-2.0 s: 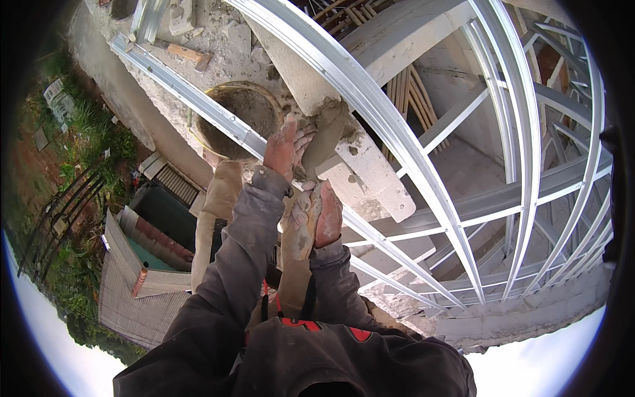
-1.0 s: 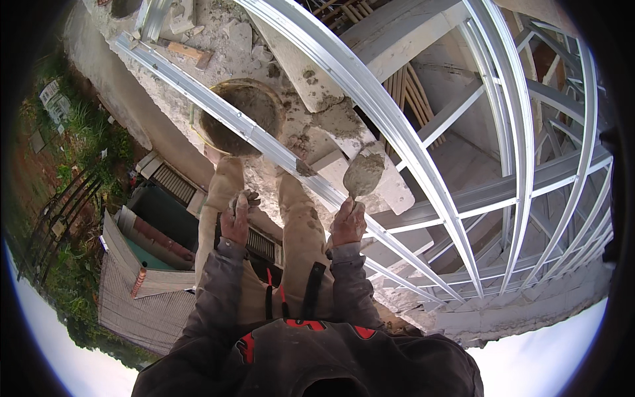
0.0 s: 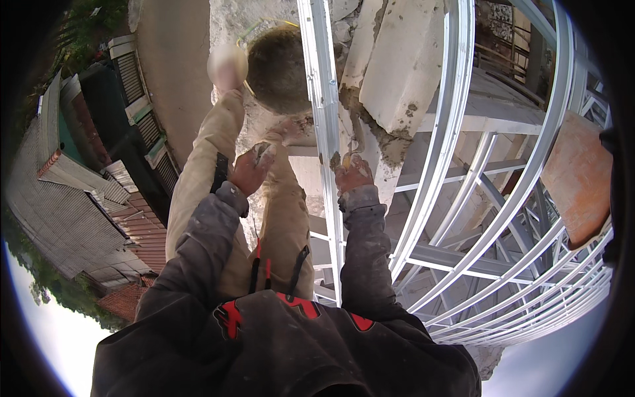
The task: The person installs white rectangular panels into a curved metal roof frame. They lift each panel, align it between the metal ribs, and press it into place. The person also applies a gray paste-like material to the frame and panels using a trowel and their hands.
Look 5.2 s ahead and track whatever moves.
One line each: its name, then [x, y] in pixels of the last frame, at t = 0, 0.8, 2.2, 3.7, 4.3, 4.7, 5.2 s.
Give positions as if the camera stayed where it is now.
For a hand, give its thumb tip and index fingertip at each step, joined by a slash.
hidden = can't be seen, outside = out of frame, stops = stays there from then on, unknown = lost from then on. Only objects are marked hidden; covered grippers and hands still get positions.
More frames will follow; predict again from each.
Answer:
metal mortar trowel: [347, 134] [329, 191] [265, 71] [312, 135] [329, 139] [329, 159] [281, 72]
left hand: [269, 155]/[270, 151] [263, 141]/[262, 139] outside outside outside outside outside
right hand: [337, 171]/[345, 161] [304, 230]/[319, 217] [282, 104]/[281, 96] [302, 153]/[304, 151] [310, 158]/[313, 156] [292, 174]/[297, 173] [280, 86]/[289, 79]

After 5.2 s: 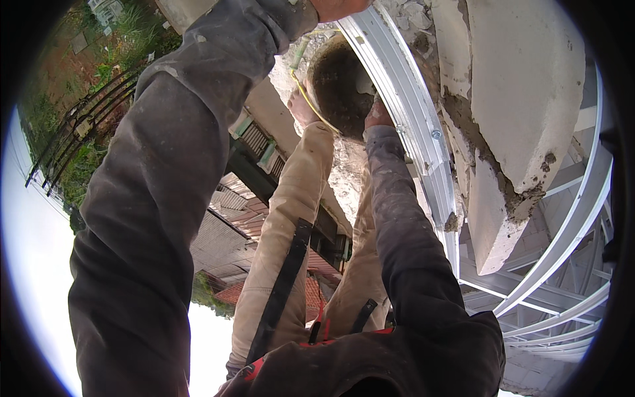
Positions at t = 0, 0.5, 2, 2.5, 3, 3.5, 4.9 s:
metal mortar trowel: [365, 84] [344, 106] [490, 220] [491, 209] [505, 251] [508, 258] [560, 273]
right hand: [370, 102]/[378, 90] [360, 140]/[366, 129] [461, 260]/[462, 261] [461, 243]/[460, 246] [469, 293]/[466, 290] [469, 306]/[465, 305] [546, 322]/[540, 306]

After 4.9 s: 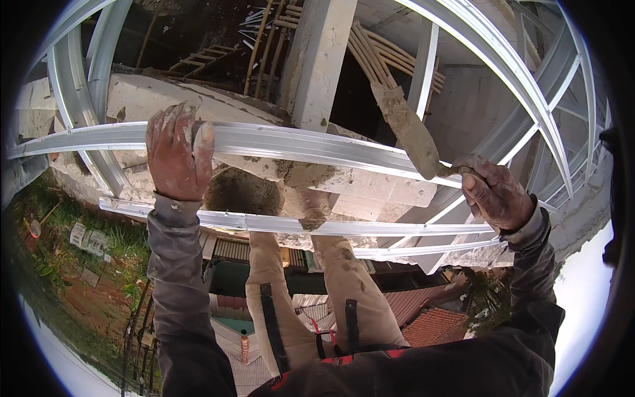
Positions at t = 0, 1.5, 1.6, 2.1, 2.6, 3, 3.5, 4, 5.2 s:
metal mortar trowel: [412, 139] [348, 141] [335, 132] [316, 127] [301, 123] [282, 119] [297, 132] [261, 119] [474, 162]
left hand: [208, 135]/[189, 111] [223, 128]/[208, 124] [224, 127]/[209, 123] [232, 129]/[213, 123] [235, 128]/[217, 122] [236, 131]/[217, 122] [235, 129]/[216, 121] [235, 129]/[216, 120] [202, 118]/[189, 109]
right hand: [464, 182]/[454, 176] [360, 130]/[364, 137] [353, 125]/[357, 128] [299, 107]/[296, 105] [301, 118]/[297, 119] [306, 110]/[298, 111] [325, 127]/[316, 121] [297, 121]/[293, 113] [462, 192]/[466, 192]

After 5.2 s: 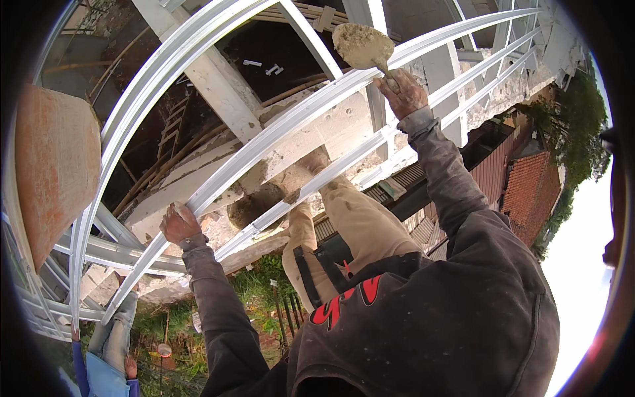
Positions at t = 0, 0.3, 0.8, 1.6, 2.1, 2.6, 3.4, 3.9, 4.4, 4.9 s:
metal mortar trowel: [365, 50] [417, 63] [369, 153] [305, 215] [315, 183] [324, 159] [278, 152] [303, 202] [301, 202] [289, 195]
mortar bucket with yellow handle: [254, 210] [254, 210] [254, 210] [254, 210] [254, 210] [254, 210] [309, 180] stops
left hand: [181, 203]/[174, 203] [199, 176]/[194, 178] [240, 165]/[218, 162] [241, 169]/[219, 149] [224, 167]/[204, 150] [215, 169]/[198, 153] [222, 172]/[204, 156] [233, 176]/[215, 158] [232, 175]/[211, 154] [222, 166]/[197, 149]
right hand: [377, 84]/[386, 78] [403, 96]/[410, 98] [374, 187]/[380, 181] [314, 237]/[318, 235] [283, 195]/[288, 193] [310, 175]/[314, 172] [285, 176]/[280, 172] [294, 213]/[297, 216] [293, 216]/[299, 215] [282, 215]/[289, 211]

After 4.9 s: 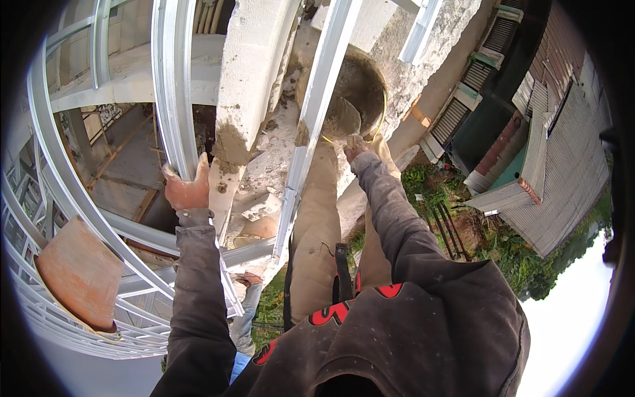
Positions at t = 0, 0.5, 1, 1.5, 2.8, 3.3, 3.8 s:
metal mortar trowel: [343, 119] [336, 109] [339, 120] [345, 107] hidden hidden hidden
left hand: [204, 157]/[173, 162] [200, 157]/[167, 160] [203, 159]/[166, 152] [258, 155]/[206, 132] [256, 138]/[218, 121] [260, 138]/[223, 121] [261, 141]/[224, 123]
right hand: [344, 148]/[354, 138] [336, 130]/[345, 123] [335, 145]/[345, 135] [358, 111]/[375, 102] [246, 60]/[271, 45] [247, 58]/[276, 44] [248, 58]/[280, 43]

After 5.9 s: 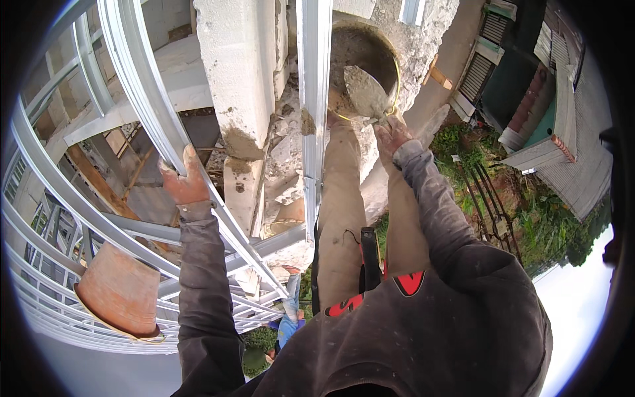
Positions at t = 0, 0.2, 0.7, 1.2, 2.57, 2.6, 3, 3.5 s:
metal mortar trowel: [367, 95] [364, 91] [379, 126] [350, 57] [271, 149] [265, 157] [286, 194] [263, 185]
left hand: [192, 148]/[173, 148] [188, 148]/[172, 148] [195, 139]/[173, 142] [191, 139]/[174, 137] [207, 127]/[175, 130] [207, 127]/[175, 130] [200, 129]/[176, 135] [186, 131]/[171, 130]
right hand: [377, 127]/[383, 121] [367, 124]/[377, 118] [370, 179]/[381, 165] [351, 76]/[355, 74] [296, 195]/[306, 189] [288, 197]/[300, 192] [311, 223]/[299, 230] [274, 201]/[268, 210]

